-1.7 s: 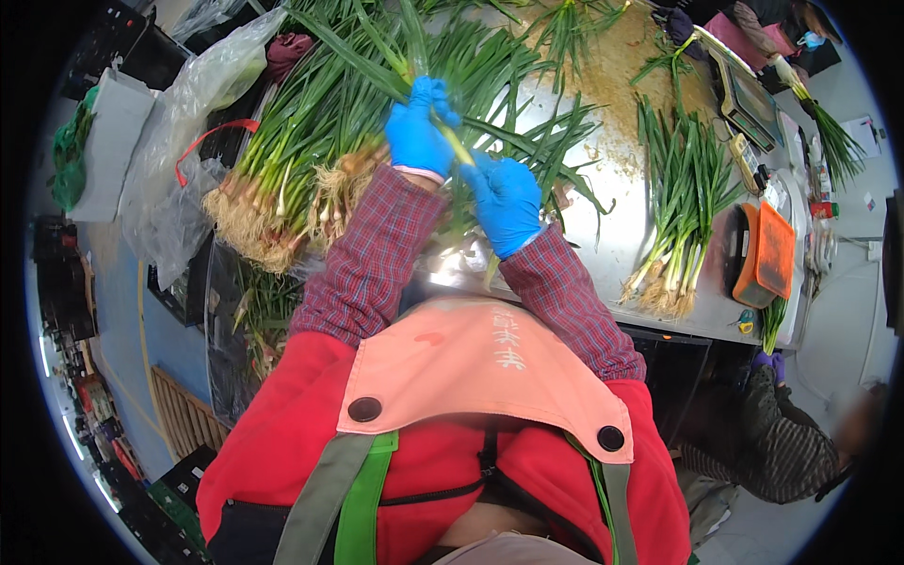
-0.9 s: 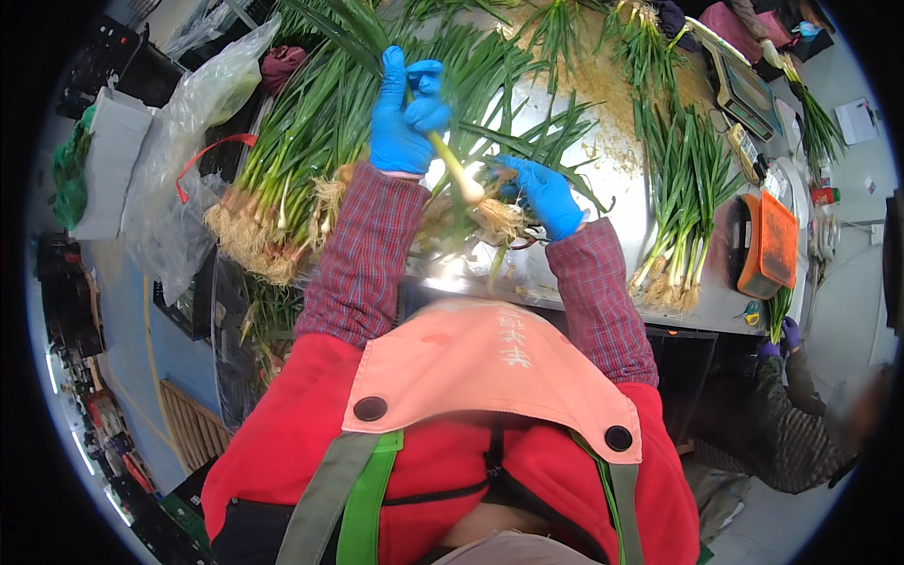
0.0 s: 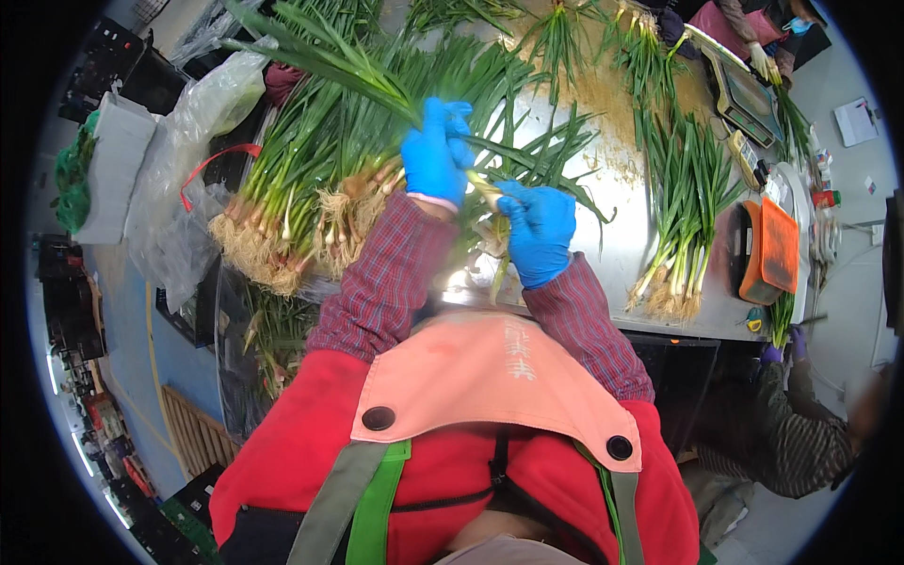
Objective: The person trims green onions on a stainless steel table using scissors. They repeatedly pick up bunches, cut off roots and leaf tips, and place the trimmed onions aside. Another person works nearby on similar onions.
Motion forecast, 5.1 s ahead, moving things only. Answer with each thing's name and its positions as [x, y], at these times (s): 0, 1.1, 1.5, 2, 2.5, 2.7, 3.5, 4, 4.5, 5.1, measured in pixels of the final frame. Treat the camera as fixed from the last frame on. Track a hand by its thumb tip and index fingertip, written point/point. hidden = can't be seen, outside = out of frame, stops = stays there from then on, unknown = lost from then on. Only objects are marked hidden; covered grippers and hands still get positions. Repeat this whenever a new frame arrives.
green onion with long leaves and white bulb: [428, 130] [440, 130] [455, 154] [490, 163] [496, 162] [501, 161] [515, 167] [515, 165] [536, 165] [493, 154]
left hand: [432, 101]/[465, 107] [427, 104]/[489, 109] [487, 148]/[506, 144] [495, 183]/[508, 185] [501, 181]/[505, 191] [512, 183]/[512, 197] [507, 182]/[516, 177] [512, 185]/[518, 178] [521, 186]/[527, 178] [475, 183]/[480, 182]
right hand: [500, 207]/[505, 188] [486, 224]/[482, 226] [532, 176]/[521, 171] [494, 164]/[493, 170] [501, 164]/[503, 159] [523, 156]/[524, 156] [502, 159]/[513, 154] [509, 154]/[516, 145] [542, 136]/[538, 130] [640, 128]/[624, 129]

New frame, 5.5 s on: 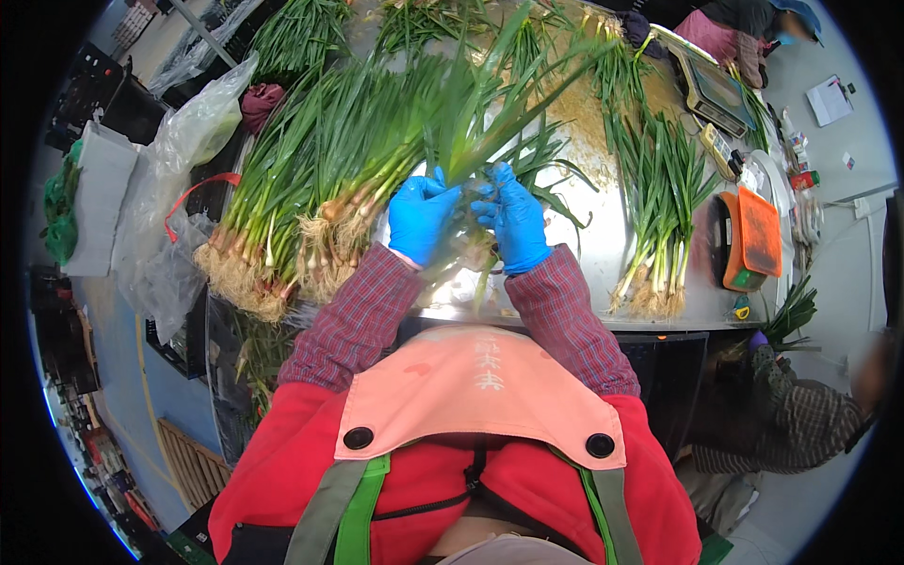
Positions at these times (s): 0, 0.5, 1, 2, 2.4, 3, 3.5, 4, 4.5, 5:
green onion with long leaves and white bulb: [452, 178] [464, 190] [455, 201] [437, 177] [448, 185] [442, 170] [397, 158] [407, 187] [448, 184] [383, 172]
left hand: [457, 191]/[443, 195] [469, 199]/[473, 197] [467, 212]/[470, 220] [444, 192]/[455, 191] [426, 156]/[458, 163] [419, 156]/[454, 174] [386, 145]/[426, 153] [423, 188]/[439, 179] [455, 172]/[469, 188] [375, 171]/[400, 173]
right hand: [503, 166]/[486, 172] [481, 189]/[477, 196] [466, 206]/[463, 204] [502, 203]/[496, 178] [467, 205]/[471, 176] [444, 198]/[454, 178] [521, 140]/[524, 133] [476, 239]/[467, 218] [466, 170]/[467, 162] [536, 206]/[526, 173]

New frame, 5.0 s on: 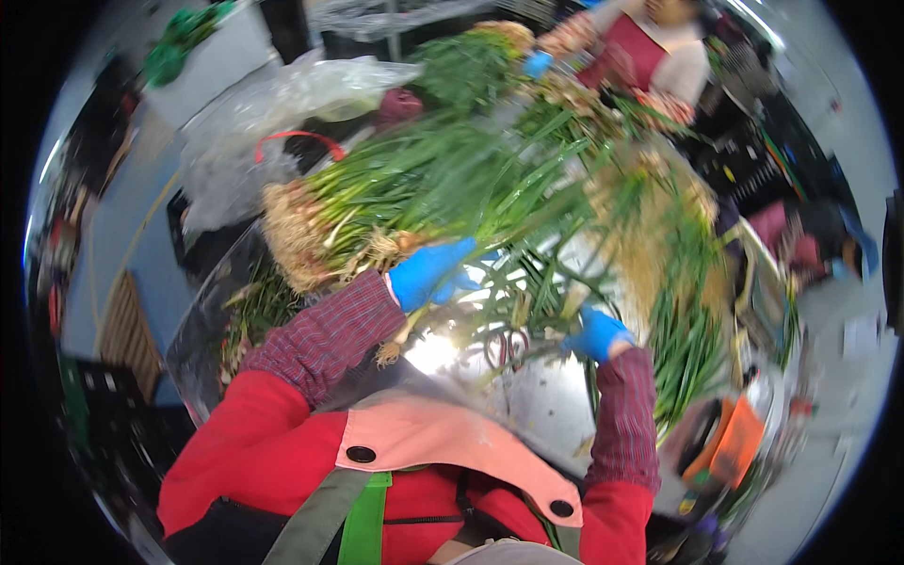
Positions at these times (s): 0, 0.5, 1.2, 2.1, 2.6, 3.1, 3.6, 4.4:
green onion with long leaves and white bulb: [473, 243] [316, 189] [295, 170] [389, 159] [316, 152] [380, 145] [321, 192] [326, 100]
maroon cloth: [398, 109] [398, 109] [408, 120] [417, 147] [492, 120] [394, 160] [476, 137] [386, 162]
left hand: [469, 239]/[484, 251] [319, 191]/[349, 196] [291, 169]/[317, 173] [390, 173]/[400, 185] [312, 158]/[333, 163] [382, 161]/[393, 168] [310, 196]/[323, 218] [331, 98]/[355, 98]
right hand: [568, 337]/[574, 305] [483, 153]/[494, 140] [413, 107]/[423, 107] [429, 142]/[430, 137] [519, 103]/[504, 102] [375, 156]/[380, 148] [492, 109]/[492, 107] [341, 173]/[349, 158]

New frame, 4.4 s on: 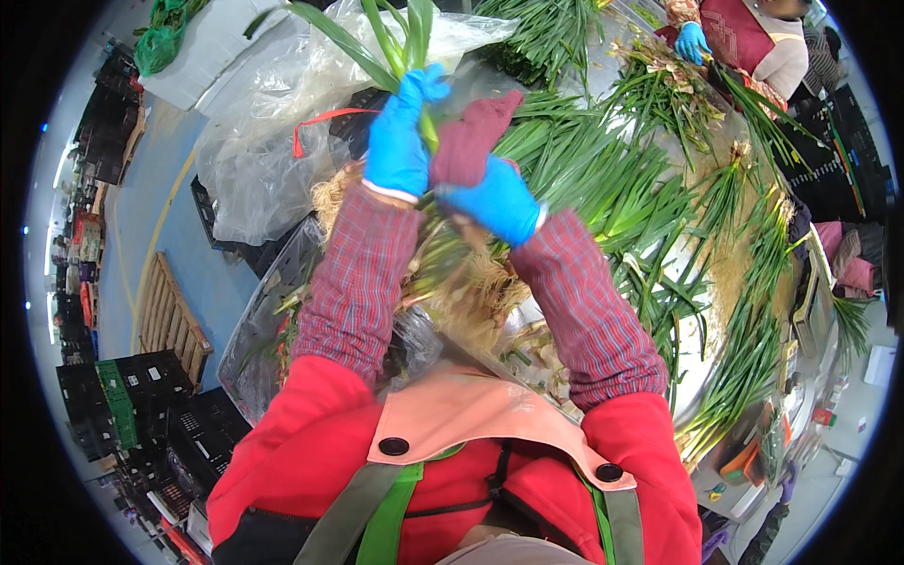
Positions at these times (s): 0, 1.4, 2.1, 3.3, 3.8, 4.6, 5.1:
green onion with long leaves and white bulb: [412, 93] [400, 118] [724, 366] [717, 402] stops
maroon cloth: [470, 144] [500, 70] stops
heap of onion leaf scraps: [661, 304] [661, 304] [661, 304] [661, 304] [661, 304] [661, 304] [640, 312]
left hand: [406, 77]/[438, 72] [393, 100]/[425, 79] [731, 336]/[737, 341] [609, 308]/[611, 310] [614, 321]/[614, 324] [686, 528]/[711, 513] [549, 342]/[535, 333]
right hand: [433, 187]/[437, 159] [438, 217]/[443, 214] [642, 394]/[655, 381] [686, 421]/[687, 426] [676, 446]/[679, 447] [679, 426]/[696, 420] [662, 361]/[671, 359]

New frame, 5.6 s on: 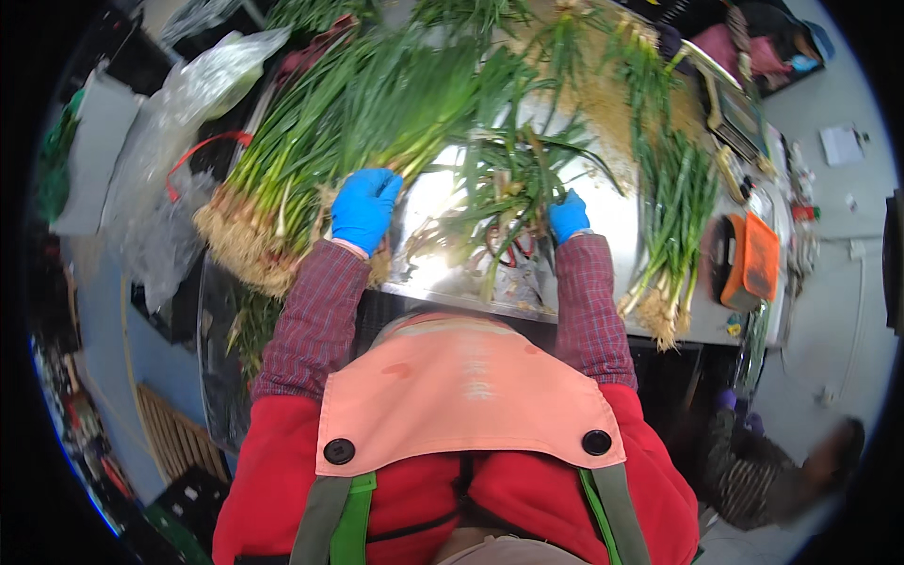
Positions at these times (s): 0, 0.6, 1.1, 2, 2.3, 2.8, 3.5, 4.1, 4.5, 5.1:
green onion with thick stalk and dark leaves: hidden hidden hidden [429, 142] [446, 147] [413, 129] [374, 112] [418, 120] [398, 111] [443, 135]
heap of onion leaf scraps: [516, 181] [517, 176] [480, 177] [535, 168] stops
left hand: [398, 182]/[391, 179] [467, 211]/[459, 210] [413, 206]/[424, 189] [250, 337]/[258, 331] [293, 226]/[320, 220] [423, 114]/[441, 113] [390, 88]/[389, 76] [442, 127]/[449, 109] [424, 117]/[426, 100] [471, 144]/[475, 133]
right hand: [546, 202]/[556, 197] [558, 204]/[566, 210] [437, 216]/[440, 203] [386, 175]/[390, 182] [432, 177]/[434, 176] [454, 216]/[462, 198] [460, 212]/[496, 150] [488, 197]/[488, 173] [500, 229]/[528, 185] [494, 177]/[494, 162]

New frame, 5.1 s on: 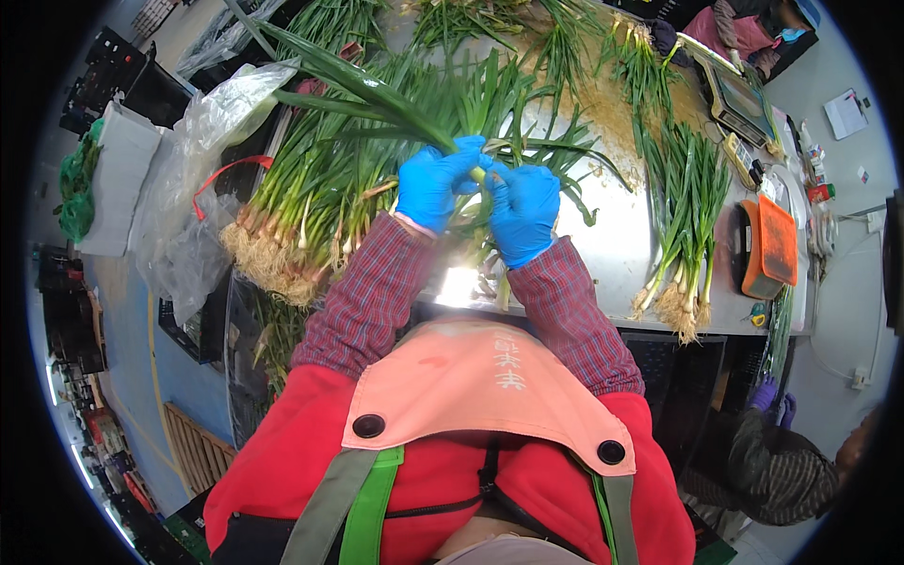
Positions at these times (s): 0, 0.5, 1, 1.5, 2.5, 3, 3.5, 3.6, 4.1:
green onion with thick stalk and dark leaves: [444, 143] [412, 138] [434, 149] [415, 141] [407, 143] [430, 153] [411, 155] [425, 160] [450, 162]
left hand: [470, 149]/[475, 140] [437, 139]/[438, 125] [467, 156]/[469, 145] [443, 136]/[440, 126] [430, 139]/[430, 131] [453, 153]/[457, 141] [433, 167]/[453, 156] [449, 172]/[471, 150] [483, 174]/[494, 163]
right hand: [493, 177]/[492, 163] [515, 196]/[538, 167] [518, 188]/[507, 192] [504, 209]/[526, 179] [535, 212]/[543, 194] [504, 199]/[502, 198] [528, 207]/[542, 150] [481, 227]/[501, 163] [465, 238]/[474, 232]

